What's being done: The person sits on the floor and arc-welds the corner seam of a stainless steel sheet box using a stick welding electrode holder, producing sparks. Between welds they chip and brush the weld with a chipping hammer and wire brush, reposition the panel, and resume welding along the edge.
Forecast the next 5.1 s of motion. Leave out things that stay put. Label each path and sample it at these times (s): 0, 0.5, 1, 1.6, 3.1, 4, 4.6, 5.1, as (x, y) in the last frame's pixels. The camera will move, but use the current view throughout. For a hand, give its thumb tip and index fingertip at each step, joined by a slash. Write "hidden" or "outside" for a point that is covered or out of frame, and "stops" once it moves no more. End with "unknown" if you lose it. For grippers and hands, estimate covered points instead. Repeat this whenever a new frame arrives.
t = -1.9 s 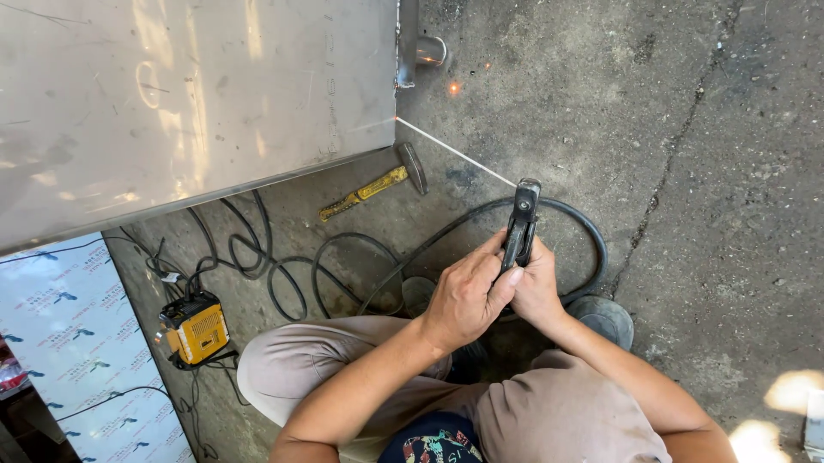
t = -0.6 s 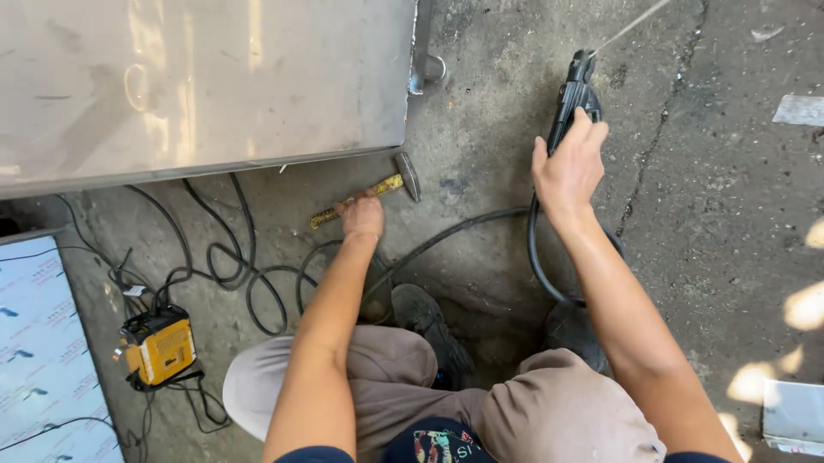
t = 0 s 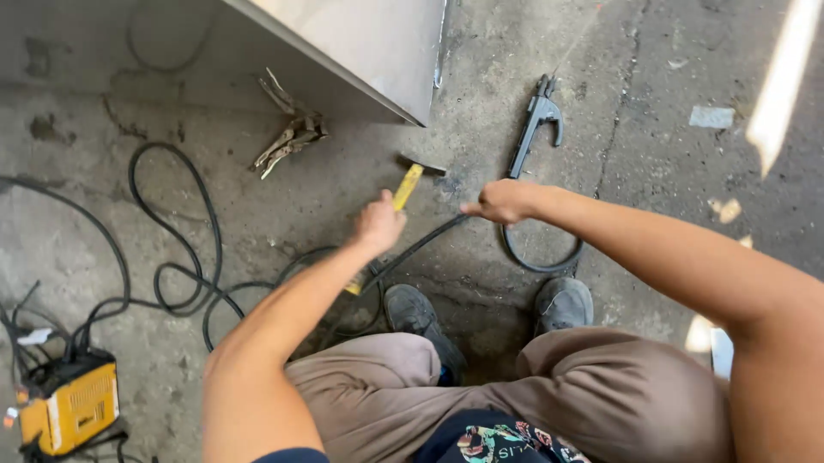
yellow-handled hammer: (395, 208) (478, 192) (460, 189) (466, 176) (460, 176) (430, 179) (405, 164) (411, 163)
left hand: (401, 214)/(387, 204) (449, 172)/(433, 185) (383, 109)/(359, 120) (382, 102)/(359, 114) (393, 108)/(374, 121) (400, 88)/(393, 94) (389, 113)/(397, 118) (402, 89)/(408, 114)
right hand: (462, 212)/(500, 221) (472, 141)/(461, 152) (458, 134)/(437, 144) (463, 120)/(441, 134) (463, 138)/(468, 146) (431, 146)/(437, 157) (398, 155)/(405, 129) (401, 173)/(396, 171)

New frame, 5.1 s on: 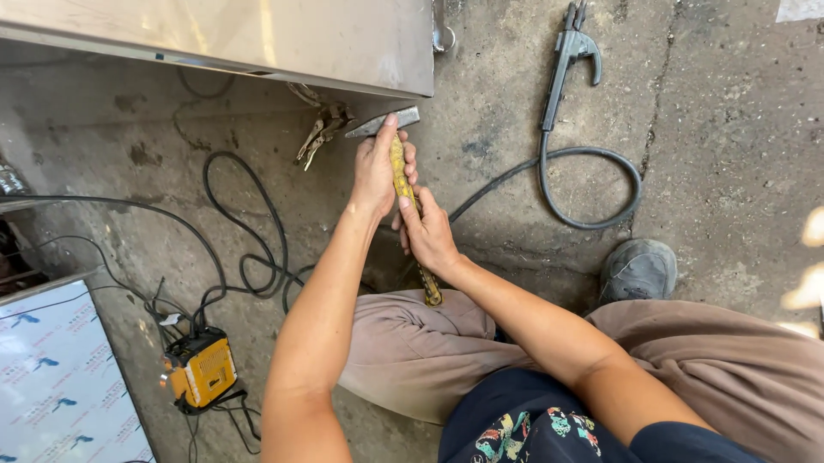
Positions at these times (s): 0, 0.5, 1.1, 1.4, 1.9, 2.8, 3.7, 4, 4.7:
black electrode holder with rod: (566, 55) (566, 55) (566, 55) (566, 55) (566, 55) (561, 75) (511, 252) (497, 253) (488, 253)
yellow-handled hammer: (406, 195) (408, 190) (402, 197) (399, 207) (393, 220) (392, 220) (411, 210) (416, 217) (421, 213)
left hand: (390, 118)/(403, 138) (382, 115)/(400, 138) (379, 128)/(400, 151) (369, 127)/(392, 149) (360, 138)/(393, 149) (366, 131)/(392, 154) (371, 119)/(399, 141) (375, 120)/(403, 143) (380, 121)/(407, 144)
right hand: (401, 200)/(400, 197) (404, 201)/(411, 188) (402, 204)/(408, 191) (399, 203)/(404, 188) (388, 227)/(387, 203) (513, 107)/(552, 89) (484, 257)/(492, 266) (472, 255)/(478, 271) (465, 253)/(471, 267)

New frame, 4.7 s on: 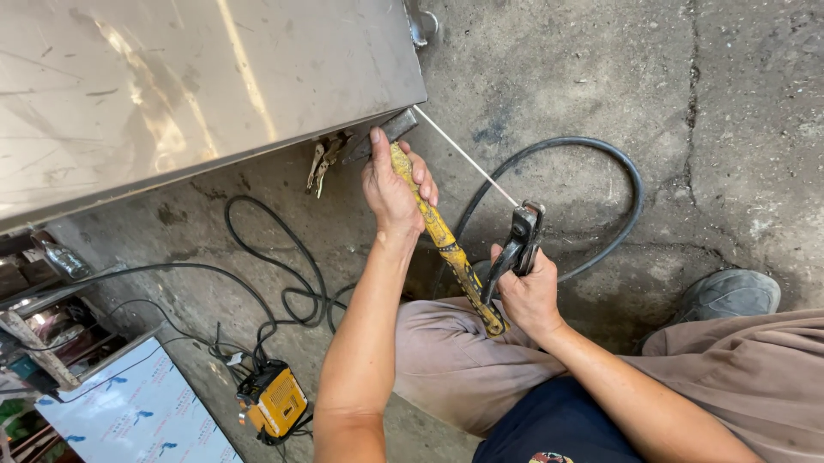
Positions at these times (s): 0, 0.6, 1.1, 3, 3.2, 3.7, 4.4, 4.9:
black electrode holder with rod: (523, 244) (523, 243) (525, 244) (523, 244) (523, 244) (532, 245) (602, 143) (543, 209)
yellow-handled hammer: (435, 224) (435, 225) (435, 226) (436, 228) (436, 228) (435, 228) (437, 243) (440, 246)
left hand: (369, 133)/(407, 148) (371, 134)/(407, 150) (372, 134)/(409, 151) (373, 135)/(411, 150) (373, 135)/(411, 150) (374, 136)/(413, 150) (369, 146)/(406, 161) (366, 154)/(405, 165)
right hand: (494, 253)/(504, 266) (493, 252)/(503, 266) (496, 253)/(506, 269) (496, 252)/(506, 269) (496, 253)/(505, 268) (502, 250)/(510, 267) (585, 154)/(617, 135) (495, 173)/(518, 153)

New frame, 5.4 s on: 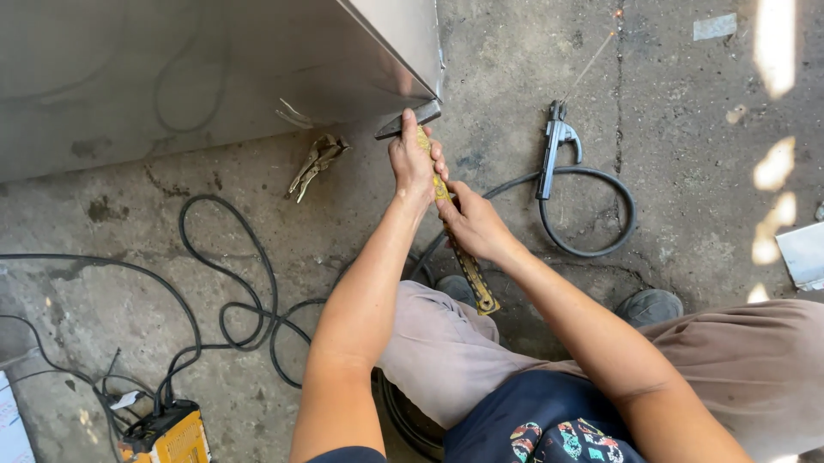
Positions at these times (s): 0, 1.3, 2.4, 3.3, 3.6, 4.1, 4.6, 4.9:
black electrode holder with rod: (555, 141) (555, 141) (554, 130) (563, 164) (525, 185) (515, 178) (519, 173) (520, 171)
yellow-handled hammer: (445, 203) (490, 174) (442, 152) (438, 138) (440, 137) (447, 135) stops
left hand: (404, 111)/(427, 133) (434, 128)/(437, 144) (437, 129)/(437, 126) (437, 117)/(437, 115) (436, 121)/(435, 117) (442, 122)/(442, 115) stops
right hand: (437, 203)/(442, 186) (486, 188)/(486, 166) (529, 160)/(556, 141) (532, 195)/(537, 190) (488, 220)/(502, 230) (474, 216)/(484, 235) stops

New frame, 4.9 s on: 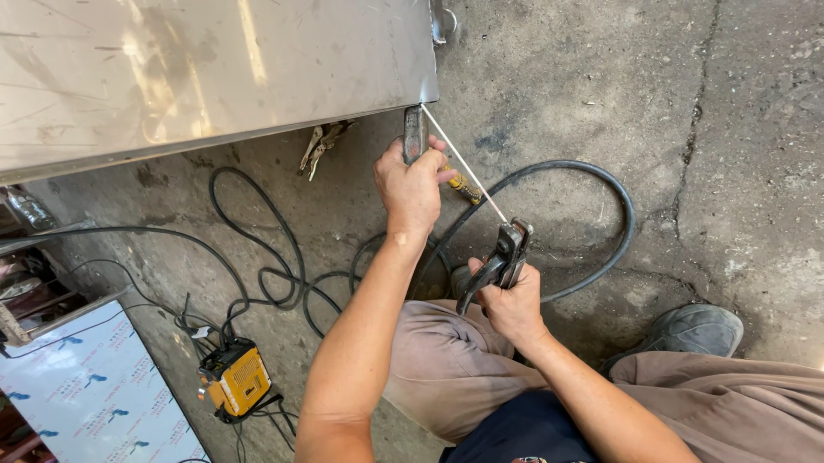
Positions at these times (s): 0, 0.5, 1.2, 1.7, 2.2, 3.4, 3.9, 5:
black electrode holder with rod: (510, 256) (510, 255) (514, 256) (513, 255) (512, 257) (568, 183) (635, 143) (652, 156)
yellow-handled hammer: (444, 171) (443, 172) (444, 173) (446, 173) (443, 176) (432, 179) (425, 179) (454, 135)
left hand: (437, 154)/(438, 144) (437, 154)/(440, 145) (436, 154)/(439, 145) (436, 155)/(435, 147) (436, 157)/(435, 146) (432, 156)/(432, 147) (430, 158)/(434, 159) (445, 162)/(427, 156)
right hand: (472, 264)/(479, 287) (472, 265)/(477, 285) (472, 265)/(478, 283) (472, 267)/(484, 281) (473, 267)/(478, 281) (542, 211)/(570, 193) (611, 164)/(648, 156) (451, 180)/(453, 158)

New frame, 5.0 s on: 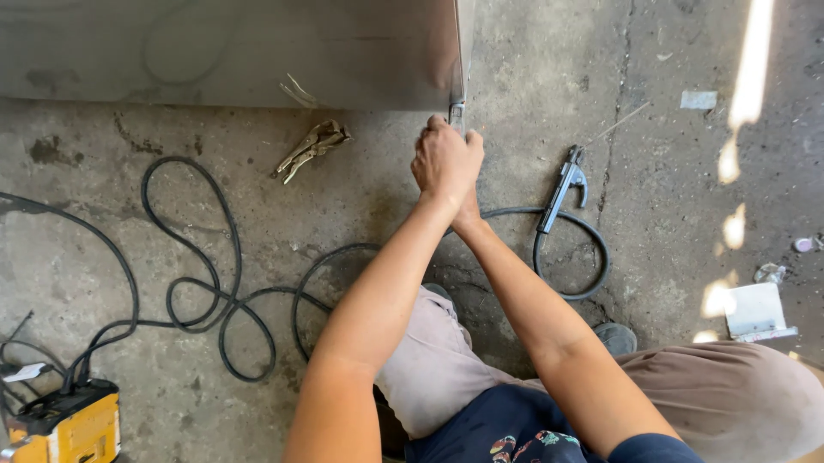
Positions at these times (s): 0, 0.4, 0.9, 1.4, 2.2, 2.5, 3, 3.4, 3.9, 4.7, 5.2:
yellow-handled hammer: (457, 126) (455, 142) (453, 159) (467, 167) (446, 140) (438, 152) (435, 151) (441, 159) (460, 210) (320, 345) (332, 340)
left hand: (469, 130)/(447, 129) (511, 119)/(496, 84) (436, 111)/(432, 115) (452, 78)/(427, 84) (456, 138)/(459, 123) (437, 137)/(436, 128) (449, 134)/(444, 139) (424, 194)/(401, 184) (205, 409)/(187, 416) unknown
right hand: (430, 173)/(430, 158) (437, 166)/(436, 160) (446, 165)/(452, 162) (453, 160)/(449, 179) (440, 163)/(453, 158) (458, 215)/(469, 213) (427, 170)/(436, 156) (432, 144)/(432, 151) (446, 188)/(452, 189) (307, 342)/(321, 338) (321, 340)/(333, 335)

